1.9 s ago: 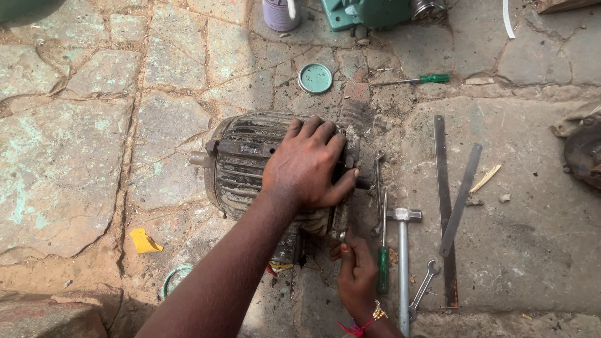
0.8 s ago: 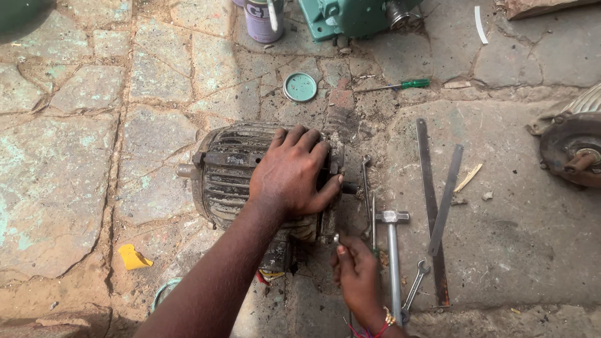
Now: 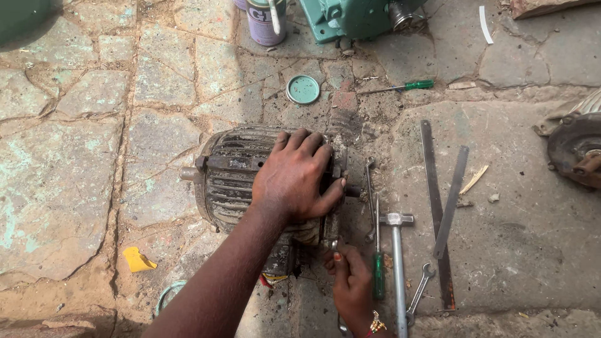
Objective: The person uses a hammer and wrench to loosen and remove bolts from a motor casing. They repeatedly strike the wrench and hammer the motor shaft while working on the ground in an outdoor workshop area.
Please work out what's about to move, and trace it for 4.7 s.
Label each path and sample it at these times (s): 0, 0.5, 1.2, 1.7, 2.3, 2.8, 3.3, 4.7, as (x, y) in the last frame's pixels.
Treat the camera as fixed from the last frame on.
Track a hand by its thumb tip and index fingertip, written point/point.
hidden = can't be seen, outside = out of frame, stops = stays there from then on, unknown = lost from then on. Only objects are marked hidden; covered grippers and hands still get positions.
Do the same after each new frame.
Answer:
silver offset ring wrench: (339, 285) (346, 284) (347, 288) (329, 276) (316, 258) hidden hidden (351, 120)
left hand: (341, 184)/(321, 143) (340, 183)/(321, 142) (336, 184)/(321, 145) (329, 183)/(315, 144) (323, 180)/(313, 145) (343, 199)/(353, 191) (336, 148)/(335, 130) (335, 150)/(338, 157)
right hand: (334, 256)/(328, 250) (343, 255)/(338, 251) (338, 251)/(335, 244) (327, 253)/(321, 243) (312, 235)/(309, 233) (334, 188)/(331, 183) unknown

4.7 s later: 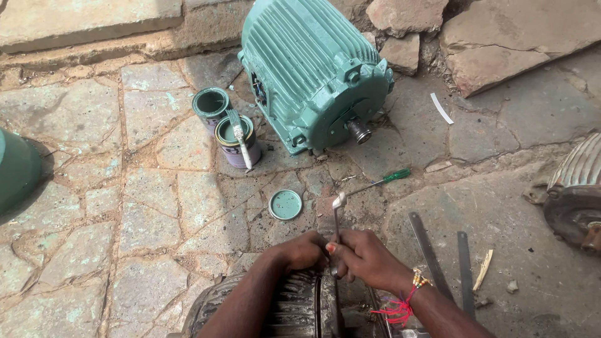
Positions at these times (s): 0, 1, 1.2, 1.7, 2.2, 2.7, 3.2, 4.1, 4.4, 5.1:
silver offset ring wrench: (336, 233) (355, 267) (350, 227) (361, 230) (383, 260) (362, 254) (370, 232) (365, 262) (355, 224) (375, 257)
left hand: (328, 261)/(333, 265) (324, 263)/(337, 264) (322, 259)/(334, 263) (325, 257)/(336, 261) (327, 261)/(340, 264) (333, 260)/(345, 265) (331, 258)/(343, 261) (332, 261)/(346, 263) (324, 245)/(329, 247) (341, 255)/(345, 263)
right hand: (334, 243)/(339, 253) (349, 268)/(347, 270) (342, 234)/(341, 246) (355, 223)/(351, 239) (361, 264)/(359, 266) (352, 257)/(350, 260) (367, 228)/(367, 238) (358, 272)/(357, 272) (350, 237)/(349, 247) (361, 259)/(357, 266)

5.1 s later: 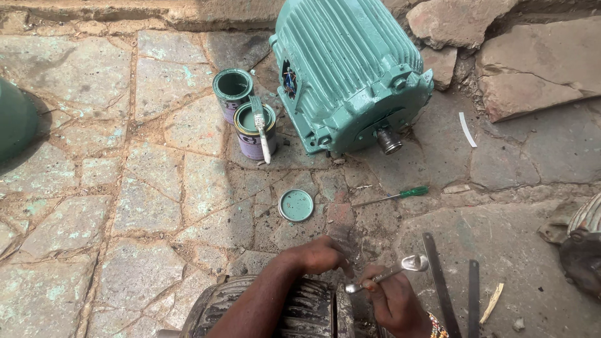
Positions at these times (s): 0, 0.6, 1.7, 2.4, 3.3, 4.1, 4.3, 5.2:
silver offset ring wrench: (385, 275) (392, 230) (390, 242) (349, 258) (352, 248) (364, 253) (349, 259) (373, 265)
left hand: (348, 267)/(350, 276) (337, 261)/(338, 269) (338, 272)/(338, 279) (333, 274)/(331, 270) (335, 271)/(334, 281) (336, 272)/(335, 281) (335, 271)/(334, 281) (339, 271)/(337, 274)
right hand: (370, 275)/(364, 280) (383, 231)/(377, 244) (384, 238)/(376, 251) (346, 246)/(348, 259) (351, 245)/(349, 255) (359, 261)/(355, 268) (351, 245)/(350, 254) (366, 273)/(359, 275)

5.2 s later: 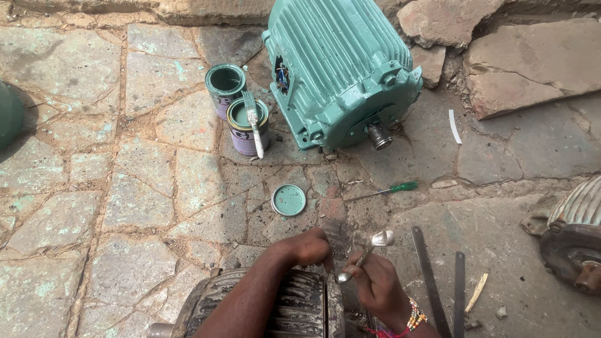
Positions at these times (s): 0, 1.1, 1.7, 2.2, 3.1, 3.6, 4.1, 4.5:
silver offset ring wrench: (363, 257) (383, 243) (342, 250) (378, 248) (362, 264) (343, 250) (374, 239) (364, 273)
left hand: (331, 264)/(329, 267) (331, 266)/(332, 271) (332, 256)/(330, 268) (336, 260)/(337, 268) (340, 259)/(342, 274) (323, 263)/(319, 269) (336, 255)/(339, 268) (332, 256)/(334, 273)
right hand: (356, 264)/(350, 267) (371, 251)/(362, 259) (342, 236)/(341, 246) (366, 255)/(360, 260) (355, 272)/(349, 270) (342, 239)/(342, 249) (366, 249)/(360, 257) (348, 278)/(345, 281)

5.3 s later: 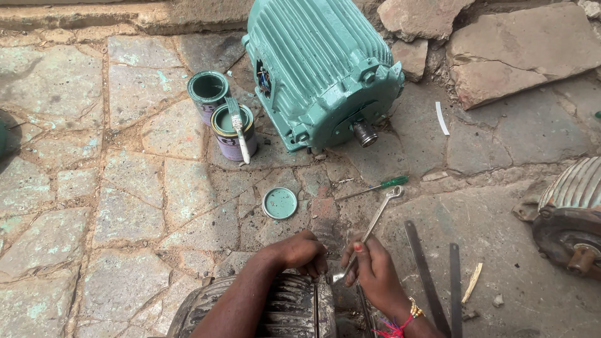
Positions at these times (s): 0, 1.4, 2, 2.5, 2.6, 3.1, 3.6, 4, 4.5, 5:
silver offset ring wrench: (367, 235) (356, 233) (356, 273) (332, 239) (330, 241) (368, 228) (345, 253) (340, 235) (348, 233) (346, 222)
left hand: (323, 251)/(323, 269) (319, 250)/(318, 270) (322, 252)/(321, 271) (315, 256)/(317, 271) (313, 255)/(314, 270) (316, 256)/(316, 271) (321, 252)/(325, 268) (326, 249)/(329, 265) (331, 255)/(334, 272) (333, 260)/(335, 272)
right hand: (358, 242)/(349, 249) (349, 229)/(342, 239) (341, 274)/(336, 280) (327, 235)/(328, 252) (323, 235)/(322, 250) (368, 219)/(355, 214) (352, 253)/(337, 266) (346, 222)/(333, 235) (361, 228)/(346, 246) (349, 187)/(342, 201)

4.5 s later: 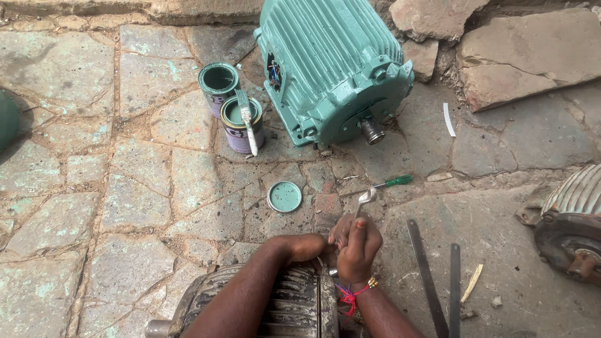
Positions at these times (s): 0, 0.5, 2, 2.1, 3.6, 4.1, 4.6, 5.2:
silver offset ring wrench: (352, 228) (350, 218) hidden (330, 240) hidden hidden hidden (363, 237)
left hand: (333, 250)/(335, 267) (334, 255)/(336, 267) (340, 259)/(347, 249) (333, 263)/(339, 256) unknown
right hand: (365, 224)/(349, 241) (354, 183)/(346, 197) (321, 212)/(318, 215) (335, 226)/(331, 228) unknown

